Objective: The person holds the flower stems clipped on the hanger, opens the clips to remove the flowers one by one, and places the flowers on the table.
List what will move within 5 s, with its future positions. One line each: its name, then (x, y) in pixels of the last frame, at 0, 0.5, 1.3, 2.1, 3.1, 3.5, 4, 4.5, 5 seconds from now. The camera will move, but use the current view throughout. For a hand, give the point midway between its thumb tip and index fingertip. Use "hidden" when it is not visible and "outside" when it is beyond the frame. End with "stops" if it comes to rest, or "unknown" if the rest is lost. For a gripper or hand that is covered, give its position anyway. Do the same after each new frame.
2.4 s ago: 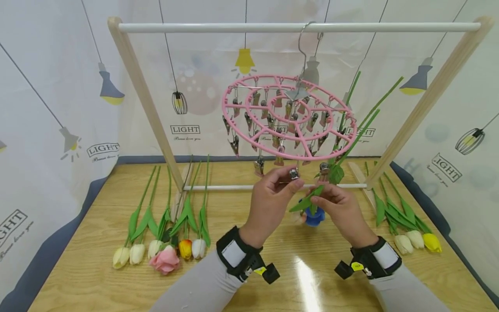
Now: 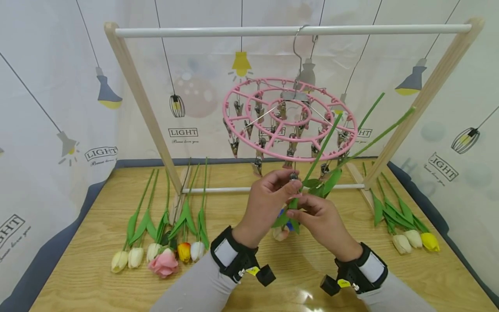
pale pink tulip: (312, 171) (312, 172) (309, 177) (315, 181) (400, 159) (384, 173) (370, 198) (367, 202) (368, 203)
right hand: (288, 208) (287, 206) (291, 211) (299, 212) (378, 179) (379, 185) (367, 201) (364, 206) (363, 205)

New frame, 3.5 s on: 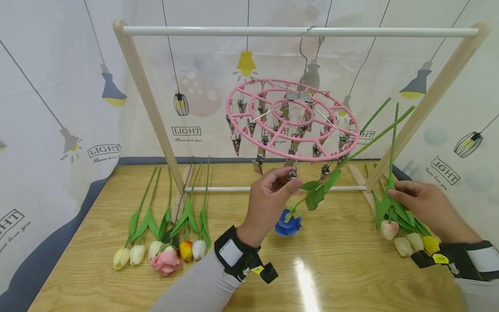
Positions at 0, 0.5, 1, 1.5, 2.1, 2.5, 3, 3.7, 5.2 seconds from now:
pale pink tulip: (391, 175) (375, 199) (371, 204) (372, 205) (376, 213) stops
blue rose: (338, 167) (338, 167) (338, 167) (338, 167) (338, 167) (340, 166) (341, 171) (339, 169) (317, 174)
right hand: (382, 187) (369, 202) (365, 208) (365, 207) (345, 192) (321, 186) (307, 188) (304, 193) (289, 200)

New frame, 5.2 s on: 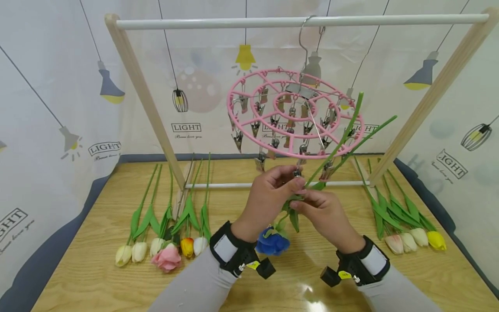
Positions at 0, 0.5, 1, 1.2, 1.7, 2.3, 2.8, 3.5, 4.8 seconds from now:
blue rose: (317, 171) (317, 171) (317, 173) (316, 172) (322, 176) (336, 179) (373, 169) (376, 168) (356, 204)
right hand: (290, 197) (289, 198) (290, 202) (290, 202) (294, 202) (310, 202) (347, 187) (368, 177) (353, 198)

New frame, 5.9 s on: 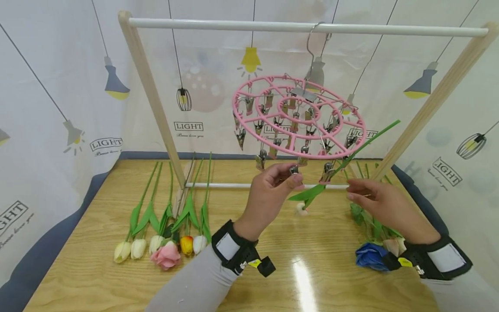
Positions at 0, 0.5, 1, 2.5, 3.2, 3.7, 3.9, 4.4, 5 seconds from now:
pale pink tulip: (345, 162) (344, 163) (343, 163) (332, 168) (317, 170) (314, 169) (314, 170) (315, 173) (336, 175)
right hand: (343, 186) (324, 185) (311, 190) (302, 195) (292, 196) (290, 199) (290, 198) (290, 199) (308, 204)

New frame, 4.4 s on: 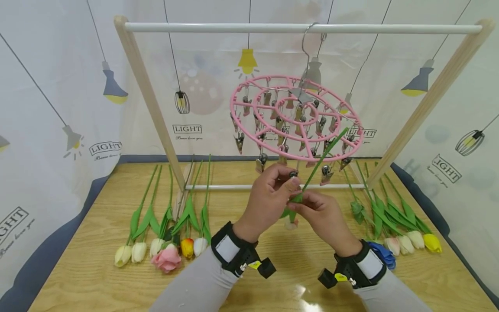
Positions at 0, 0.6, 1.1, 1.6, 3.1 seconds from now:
pale pink tulip: (313, 173) (334, 174) (374, 162) (377, 158) (337, 208)
right hand: (289, 199) (307, 204) (341, 194) (355, 178) (332, 201)

